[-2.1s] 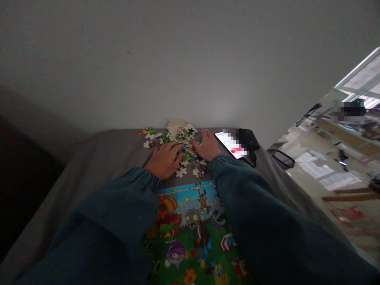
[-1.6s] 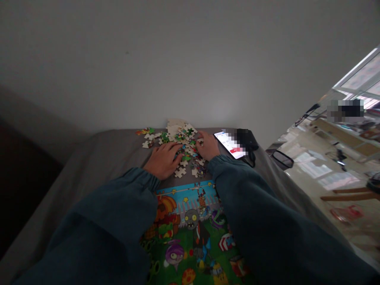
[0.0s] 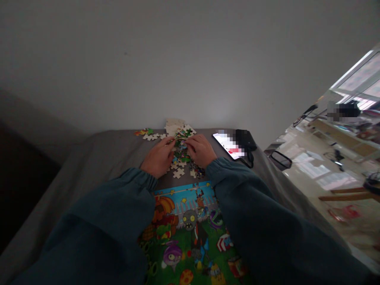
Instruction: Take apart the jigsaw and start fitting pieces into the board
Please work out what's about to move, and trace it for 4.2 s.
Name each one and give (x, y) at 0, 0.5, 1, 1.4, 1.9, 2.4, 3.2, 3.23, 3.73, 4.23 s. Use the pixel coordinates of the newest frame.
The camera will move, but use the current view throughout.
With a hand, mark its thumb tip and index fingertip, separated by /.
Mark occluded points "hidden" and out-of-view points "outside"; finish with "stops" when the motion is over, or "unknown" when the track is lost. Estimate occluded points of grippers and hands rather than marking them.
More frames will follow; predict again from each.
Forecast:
pile of loose jigsaw pieces: (180, 148) (178, 147) (183, 152) (176, 151) (180, 154) (177, 156) (176, 159) (175, 159) stops
left hand: (171, 151)/(178, 142) (170, 149)/(174, 141) (171, 154)/(175, 146) (172, 154)/(175, 149) (168, 149)/(171, 146) (166, 141)/(169, 139) (164, 143)/(168, 129) (163, 141)/(167, 128) (153, 137)/(160, 132) (154, 137)/(161, 133)
right hand: (187, 145)/(182, 144) (184, 147)/(185, 134) (174, 129)/(188, 124) (166, 136)/(175, 123) (172, 128)/(176, 132) (182, 142)/(171, 137) (167, 146)/(163, 140) (167, 144)/(163, 138) (170, 134)/(170, 133) (172, 166)/(166, 141)

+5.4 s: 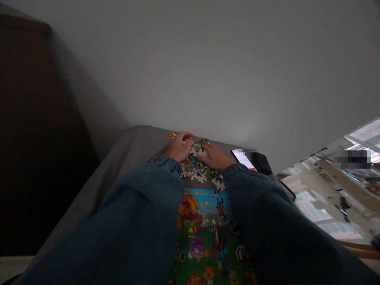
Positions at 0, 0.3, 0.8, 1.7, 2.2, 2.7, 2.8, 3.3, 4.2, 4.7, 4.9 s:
left hand: (189, 140)/(193, 137) (189, 140)/(193, 137) (197, 141)/(197, 137) (198, 143)/(198, 141) (199, 147)/(200, 141) (197, 148)/(201, 141) (197, 146)/(200, 139) (198, 144)/(198, 135) (192, 146)/(200, 145) (188, 146)/(187, 143) (195, 149)/(196, 145)
right hand: (196, 157)/(197, 146) (199, 146)/(196, 138) (206, 137)/(208, 140) (208, 142)/(212, 139) (205, 146)/(204, 146) (204, 145)/(205, 139) (205, 145)/(206, 138) (206, 145)/(206, 137) (206, 149)/(205, 143) (207, 175)/(209, 155) (202, 166)/(204, 158)

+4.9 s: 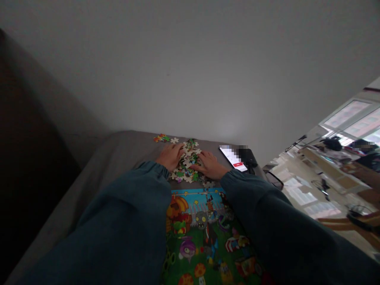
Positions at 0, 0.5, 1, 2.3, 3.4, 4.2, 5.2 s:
pile of loose jigsaw pieces: (188, 160) (187, 163) (179, 164) (176, 161) (178, 160) (180, 161) (176, 161)
left hand: (182, 150)/(184, 146) (177, 138)/(183, 136) (147, 129)/(151, 126) (149, 130)/(154, 129) (152, 132)/(156, 130) stops
right hand: (191, 166)/(193, 158) (192, 145)/(190, 145) (171, 158)/(174, 144) (171, 167)/(169, 149) (181, 166)/(178, 150) (201, 177)/(201, 155) (178, 165)/(179, 144)

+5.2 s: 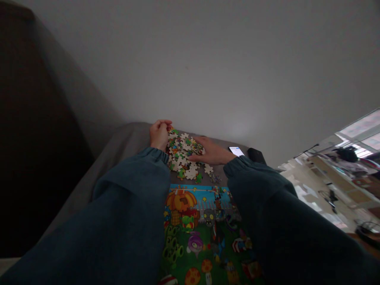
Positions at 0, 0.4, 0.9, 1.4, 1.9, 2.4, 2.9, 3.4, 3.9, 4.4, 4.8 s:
left hand: (165, 126)/(170, 124) (165, 126)/(171, 124) (167, 126)/(171, 124) (168, 127)/(172, 124) (169, 128)/(173, 125) (184, 132)/(187, 130) (165, 125)/(168, 121) (167, 126)/(170, 121) (166, 127)/(170, 124) (169, 128)/(173, 125) (170, 128)/(174, 126)
right hand: (188, 160)/(189, 139) (184, 159)/(184, 142) (197, 141)/(192, 140) (207, 159)/(205, 135) (203, 169)/(201, 142) (199, 145)/(193, 140) (167, 180)/(176, 144) (191, 147)/(186, 142) (192, 162)/(195, 136) (182, 162)/(185, 141) (189, 144)/(186, 136)

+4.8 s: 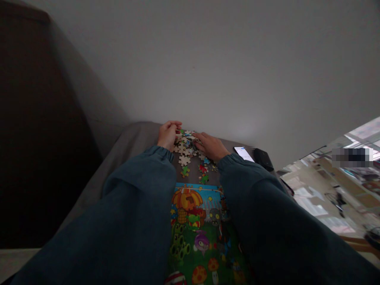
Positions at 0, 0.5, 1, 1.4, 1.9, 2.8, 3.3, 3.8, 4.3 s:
pile of loose jigsaw pieces: (188, 150) (197, 151) (201, 149) (203, 147) (203, 149) (207, 152) (207, 150) (205, 152) (207, 153)
left hand: (177, 128)/(180, 125) (184, 129)/(190, 127) (189, 175)/(192, 163) (199, 173)/(200, 167) (197, 157)/(205, 152) (208, 147)/(208, 148) (207, 161)/(206, 162) (201, 153)/(202, 148) (203, 154)/(202, 152)
right hand: (195, 143)/(192, 136) (211, 149)/(207, 137) (208, 178)/(209, 149) (206, 176)/(206, 153) (212, 164)/(209, 162) (212, 164)/(208, 161) (221, 154)/(221, 157) (211, 165)/(207, 155) (216, 163)/(213, 161)

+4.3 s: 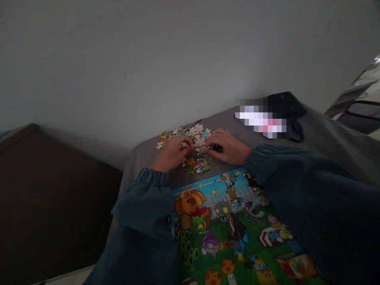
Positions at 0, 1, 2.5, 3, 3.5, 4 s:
left hand: (193, 148)/(192, 147) (180, 168)/(184, 159) (174, 163)/(173, 162) (175, 160)/(177, 152) (174, 149)/(174, 147) (172, 143)/(170, 142)

